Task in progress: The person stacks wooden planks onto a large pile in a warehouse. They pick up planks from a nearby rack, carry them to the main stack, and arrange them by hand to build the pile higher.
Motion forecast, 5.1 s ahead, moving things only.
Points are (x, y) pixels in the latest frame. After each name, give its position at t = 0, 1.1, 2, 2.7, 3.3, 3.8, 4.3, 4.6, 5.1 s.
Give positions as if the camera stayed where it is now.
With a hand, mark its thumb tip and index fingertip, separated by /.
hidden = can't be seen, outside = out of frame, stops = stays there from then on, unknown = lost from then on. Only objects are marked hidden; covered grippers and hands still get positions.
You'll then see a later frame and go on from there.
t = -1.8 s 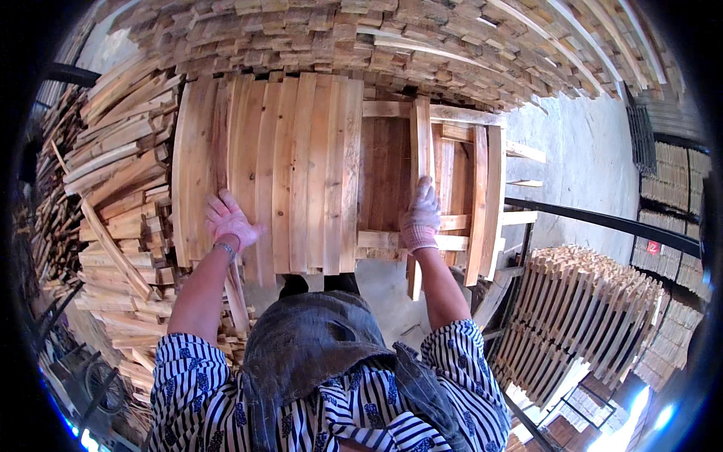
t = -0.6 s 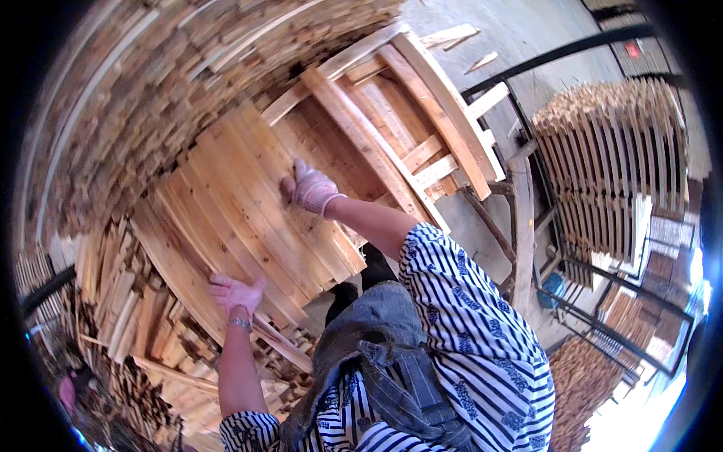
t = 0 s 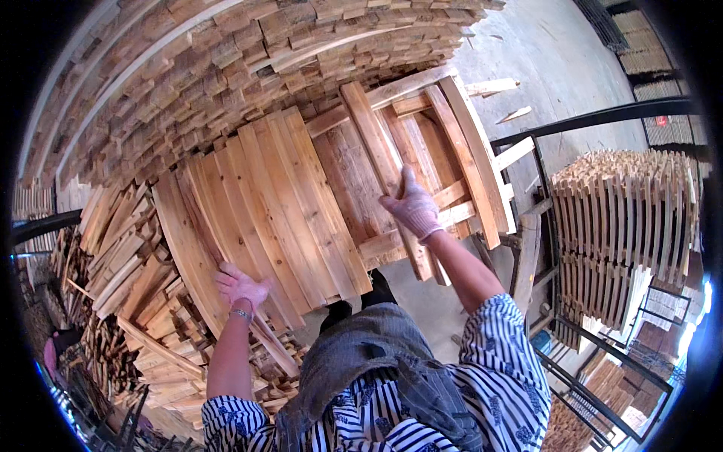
pair of wooden planks: (389, 181) (377, 185) (356, 192) (349, 188) stops
small bunch of wooden planks: (472, 156) (472, 156) (472, 156) (468, 161) (466, 158) (487, 92) (417, 138) (366, 187) (368, 182)
left hand: (271, 284)/(220, 268) (266, 281)/(215, 266) (269, 280)/(217, 264) (440, 172)/(429, 166) (450, 151)/(442, 152) (437, 153)/(399, 126) (351, 225)/(301, 219) (354, 233)/(304, 221) (354, 237)/(303, 219)
right hand: (381, 197)/(404, 171) (376, 173)/(385, 159) (348, 177)/(358, 174) (457, 148)/(474, 133) (463, 156)/(446, 153) (467, 163)/(455, 126) (422, 194)/(413, 176) (360, 198)/(365, 184) (358, 202)/(376, 167)

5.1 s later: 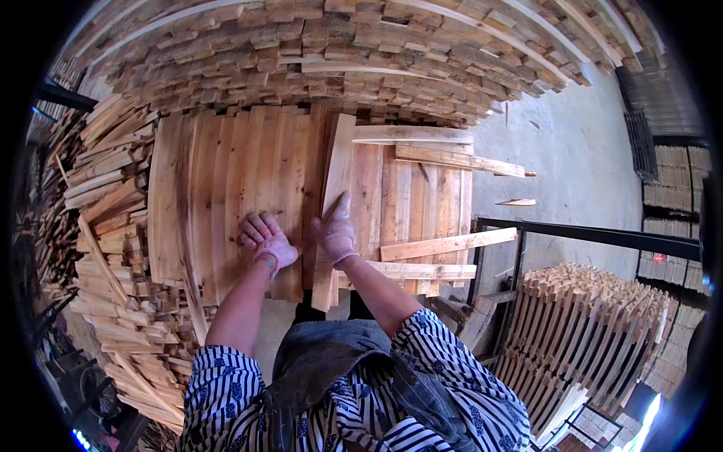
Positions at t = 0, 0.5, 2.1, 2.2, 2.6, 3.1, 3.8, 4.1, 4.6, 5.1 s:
narrow wooden stick: (450, 244) (450, 244) (443, 226) (438, 211) (377, 212) hidden hidden hidden hidden hidden
bundle of pale wooden planks: hidden hidden hidden hidden hidden (171, 398) (171, 398) (171, 398) (167, 412) (164, 410)
left hand: (300, 252)/(261, 213) (303, 252)/(260, 218) (298, 248)/(254, 214) (299, 248)/(256, 213) (319, 241)/(273, 210) (274, 281)/(275, 263) (229, 441)/(224, 420) (209, 427)/(214, 411) (201, 416)/(193, 415) (184, 416)/(193, 414)
right hand: (318, 220)/(351, 194) (340, 207)/(358, 189) (472, 265)/(476, 240) (461, 261)/(468, 239) (363, 230)/(371, 223) (402, 209)/(400, 198) (177, 345)/(172, 330) (146, 368)/(139, 343) (161, 411)/(143, 387) (163, 414)/(144, 392)

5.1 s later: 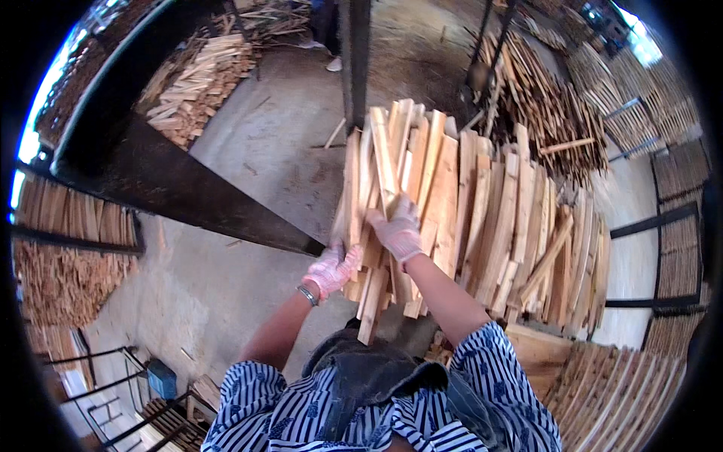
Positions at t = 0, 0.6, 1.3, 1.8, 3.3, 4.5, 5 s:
bundle of pale wooden planks: (378, 220) (380, 203) (409, 213) (429, 269) (509, 446) (454, 451) outside
left hand: (372, 269)/(348, 252) (396, 226)/(370, 216) (434, 229)/(398, 227) (414, 262)/(418, 265) (502, 434)/(501, 434) (467, 414)/(481, 398) (467, 407)/(483, 390)
right hand: (373, 211)/(407, 194) (409, 204)/(423, 203) (440, 238)/(453, 219) (433, 281)/(438, 266) (484, 450)/(498, 448) (453, 446)/(453, 451) (450, 450)/outside

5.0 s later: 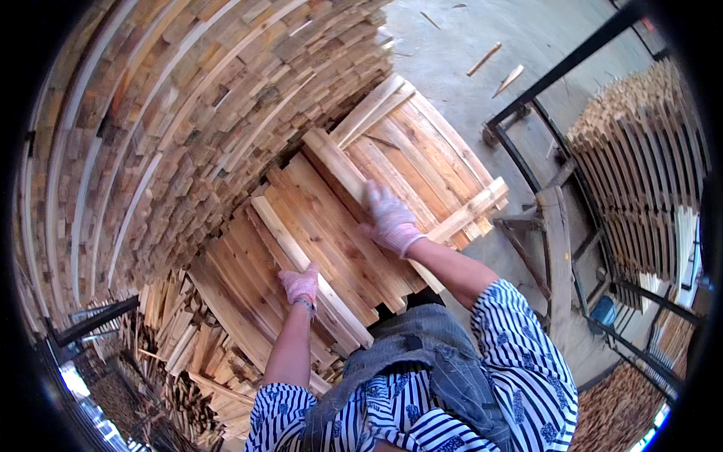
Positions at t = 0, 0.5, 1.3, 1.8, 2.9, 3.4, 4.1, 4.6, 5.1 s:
bundle of pale wooden planks: (367, 206) (377, 197) (385, 201) (385, 201) (385, 201) (385, 201) (385, 201) (385, 201) hidden
few wooden planks: (310, 271) (310, 273) (345, 245) (340, 247) (355, 238) (419, 183) (415, 172) (412, 204) hidden
left hand: (315, 265)/(286, 274) (314, 265)/(285, 273) (327, 235)/(327, 234) (337, 235)/(324, 237) (339, 223)/(344, 223) (373, 267)/(340, 240) (384, 263)/(352, 238) (305, 382)/(295, 383) (260, 410)/(278, 421)
right hand: (369, 215)/(372, 182) (384, 206)/(386, 176) (345, 266)/(354, 234) (406, 206)/(422, 176) (397, 202)/(408, 173) (418, 183)/(424, 176) (408, 178)/(419, 145) (370, 223)/(369, 205) (242, 377)/(237, 352)

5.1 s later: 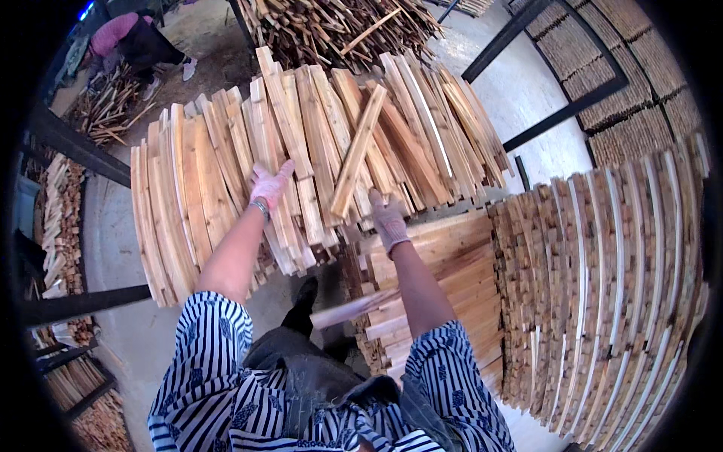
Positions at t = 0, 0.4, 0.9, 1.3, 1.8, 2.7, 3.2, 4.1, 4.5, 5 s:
bundle of tan wooden planks: (322, 153) (308, 150) (297, 145) (301, 179) (385, 217) (546, 297) (493, 332) (446, 392) (450, 396) (459, 402)
left hand: (296, 166)/(253, 165) (314, 176)/(269, 173) (292, 169)/(253, 163) (285, 245)/(289, 223) (289, 239)/(294, 237) (504, 369)/(521, 331) (461, 357)/(479, 332) (441, 358)/(436, 332) (435, 349)/(432, 321) (437, 351)/(438, 318)
right hand: (372, 195)/(392, 197) (335, 201)/(352, 208) (295, 169)/(324, 176) (308, 233)/(330, 218) (341, 232)/(355, 220) (473, 350)/(494, 327) (458, 364)/(489, 353) (446, 397)/(457, 401) (461, 400)/(459, 399) (462, 409)/(473, 407)

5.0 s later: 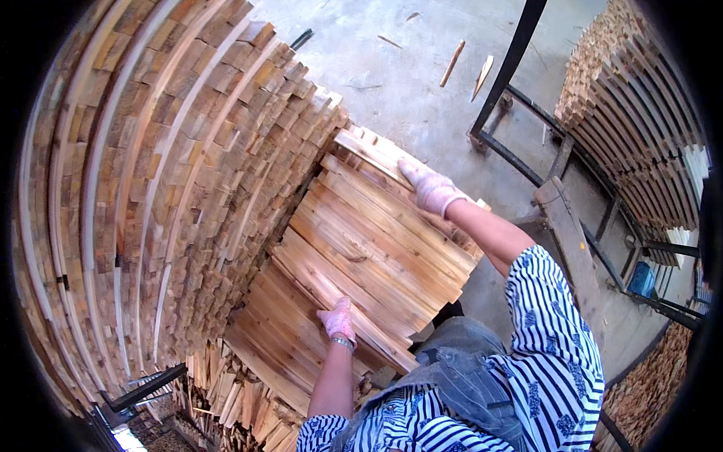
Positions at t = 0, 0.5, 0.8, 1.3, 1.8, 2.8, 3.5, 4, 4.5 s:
bunch of narrow wooden planks: (342, 303) (340, 305) (345, 299) (368, 261) (382, 217) (418, 180) (417, 165) stops
thin wooden slat: hidden hidden hidden hidden (360, 277) (362, 281) (352, 258) (342, 267) (439, 300)
long reddish wooden strip: hidden hidden hidden hidden hidden hidden (283, 378) (300, 377) (272, 386)
left hand: (346, 298)/(317, 312) (344, 301)/(318, 313) (343, 292)/(337, 289) (369, 267)/(362, 265) (366, 269)/(343, 278) (369, 270)/(341, 279) (362, 261)/(357, 256) (309, 356)/(299, 363) (285, 385)/(283, 378)
right hand: (409, 194)/(401, 167) (398, 190)/(407, 165) (375, 233)/(383, 193) (388, 283)/(398, 239) (403, 244)/(405, 210) (416, 173)/(414, 156) (372, 283)/(359, 249) (366, 282)/(370, 261) (433, 291)/(435, 287)

